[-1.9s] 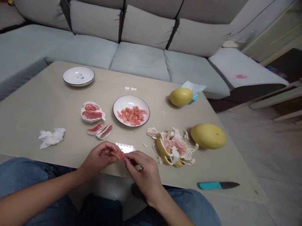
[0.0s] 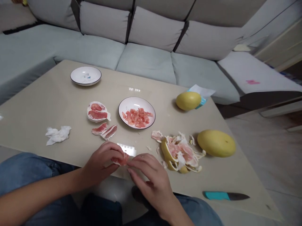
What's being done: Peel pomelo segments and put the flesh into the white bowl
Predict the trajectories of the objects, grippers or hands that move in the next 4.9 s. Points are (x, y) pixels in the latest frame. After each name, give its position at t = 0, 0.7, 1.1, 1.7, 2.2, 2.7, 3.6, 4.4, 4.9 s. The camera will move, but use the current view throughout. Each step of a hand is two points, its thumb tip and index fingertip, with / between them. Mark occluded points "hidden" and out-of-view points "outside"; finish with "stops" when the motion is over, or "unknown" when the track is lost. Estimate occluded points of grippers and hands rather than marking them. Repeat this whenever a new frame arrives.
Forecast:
right hand: (132, 169)/(125, 165) (137, 167)/(131, 168) (132, 169)/(127, 168) (132, 168)/(127, 168) (131, 167)/(126, 167) (137, 165)/(138, 169) (136, 169)/(128, 167) (130, 167)/(125, 162) (136, 164)/(130, 163)

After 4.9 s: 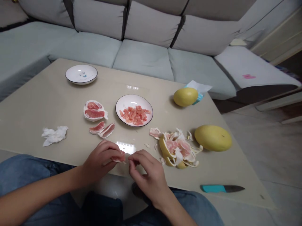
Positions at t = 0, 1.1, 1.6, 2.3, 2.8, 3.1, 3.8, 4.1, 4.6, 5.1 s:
small pink pomelo segment: (120, 158) (117, 153) (118, 154) (117, 156) (117, 154) (115, 154) (114, 156) (112, 156) (112, 157) (109, 158)
left hand: (119, 158)/(124, 158) (119, 153)/(121, 147) (121, 156)/(121, 150) (121, 163)/(121, 156) (119, 160)/(120, 156) (120, 158)/(119, 154) (120, 154)/(121, 156) (120, 154)/(119, 157) (120, 159)/(118, 160) (120, 163)/(120, 165)
right hand: (133, 161)/(127, 161) (142, 148)/(143, 152) (122, 161)/(122, 155) (122, 164)/(121, 159) (128, 159)/(122, 158) (126, 160)/(123, 156) (125, 156)/(120, 154) (123, 158)/(117, 155) (125, 154)/(122, 152) (127, 152)/(126, 148)

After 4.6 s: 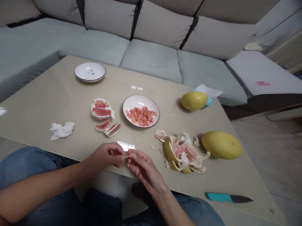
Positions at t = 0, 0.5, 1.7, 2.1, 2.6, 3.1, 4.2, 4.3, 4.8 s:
small pink pomelo segment: (118, 156) (115, 157) (120, 158) (123, 153) (126, 152) (126, 155) (128, 163) (128, 163) (130, 161)
left hand: (126, 159)/(124, 159) (127, 163)/(126, 164) (128, 160)/(125, 163) (125, 153)/(127, 149) (127, 153)/(126, 157) (129, 159)/(128, 152) (129, 167)/(131, 163) (129, 166)/(132, 163) (127, 161)/(129, 157)
right hand: (133, 154)/(128, 151) (134, 152)/(133, 148) (128, 160)/(126, 162) (177, 141)/(173, 141) (164, 144)/(164, 136) (134, 159)/(132, 156) (131, 164)/(130, 164) (131, 164)/(130, 164) (136, 160)/(136, 160)

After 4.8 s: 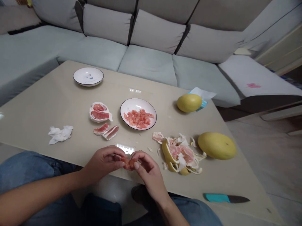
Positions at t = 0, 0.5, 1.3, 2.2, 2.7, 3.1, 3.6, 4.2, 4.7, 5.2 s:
small pink pomelo segment: (128, 163) (127, 161) (124, 154) (116, 151) (111, 163) (113, 165) (112, 164) (112, 162) (112, 160) (111, 163)
left hand: (125, 164)/(127, 159) (124, 161)/(125, 157) (123, 154)/(122, 151) (120, 147)/(123, 146) (122, 161)/(125, 159) (120, 160)/(123, 163) (120, 160)/(123, 161) (118, 161)/(121, 163) (121, 161)/(125, 159) (117, 162)/(121, 164)
right hand: (134, 162)/(133, 162) (132, 161)/(131, 157) (138, 155)/(136, 150) (134, 158)/(131, 154) (129, 162)/(130, 154) (128, 163)/(128, 156) (129, 163)/(129, 155) (128, 163)/(129, 156) (129, 161)/(131, 157) (128, 164)/(127, 162)

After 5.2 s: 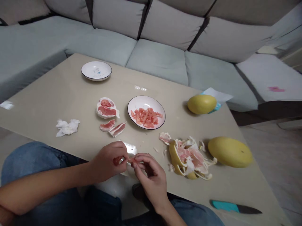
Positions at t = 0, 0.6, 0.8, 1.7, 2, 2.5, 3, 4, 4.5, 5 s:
small pink pomelo segment: (118, 161) (117, 162) (117, 163) (116, 160) (115, 156) (117, 154) (115, 151) (121, 150) (126, 154) (132, 155)
left hand: (123, 160)/(128, 163) (123, 162)/(122, 169) (122, 160)/(125, 164) (125, 157)/(128, 162) (125, 155)/(128, 157) (128, 157)/(128, 159) (123, 153)/(125, 155) (133, 154)/(133, 157) (125, 141)/(134, 149) (135, 164)/(135, 150)
right hand: (135, 163)/(134, 161) (137, 168)/(136, 165) (141, 162)/(141, 159) (135, 163)/(133, 162) (134, 163)/(132, 160) (130, 164)/(127, 157) (132, 164)/(133, 167) (137, 157)/(136, 147) (169, 148)/(165, 147) (147, 161)/(143, 157)

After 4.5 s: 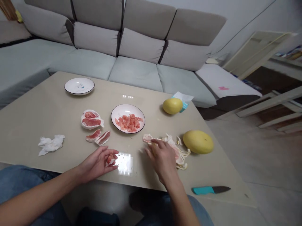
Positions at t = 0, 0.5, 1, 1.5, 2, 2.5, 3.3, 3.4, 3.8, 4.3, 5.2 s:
small pink pomelo segment: (111, 159) (115, 158) (118, 164) (118, 165) (117, 164) (117, 163) (116, 165) (116, 165) (115, 166) (114, 163) (115, 163)
left hand: (110, 147)/(118, 153) (118, 166)/(118, 154) (119, 169)/(119, 161) (119, 171)/(118, 164) (119, 169)/(118, 162) (118, 168)/(116, 160) (118, 170)/(116, 162) (118, 171)/(117, 162) (118, 173)/(117, 164) (116, 168)/(115, 160) (116, 169)/(116, 161)
right hand: (148, 147)/(145, 147) (128, 161)/(124, 159) (120, 171)/(120, 162) (122, 170)/(119, 163) (122, 170)/(120, 163) (123, 166)/(122, 163) (124, 167)/(123, 163) (124, 167)/(123, 163) (125, 166)/(123, 167) (129, 161)/(126, 161) (132, 154)/(130, 159)

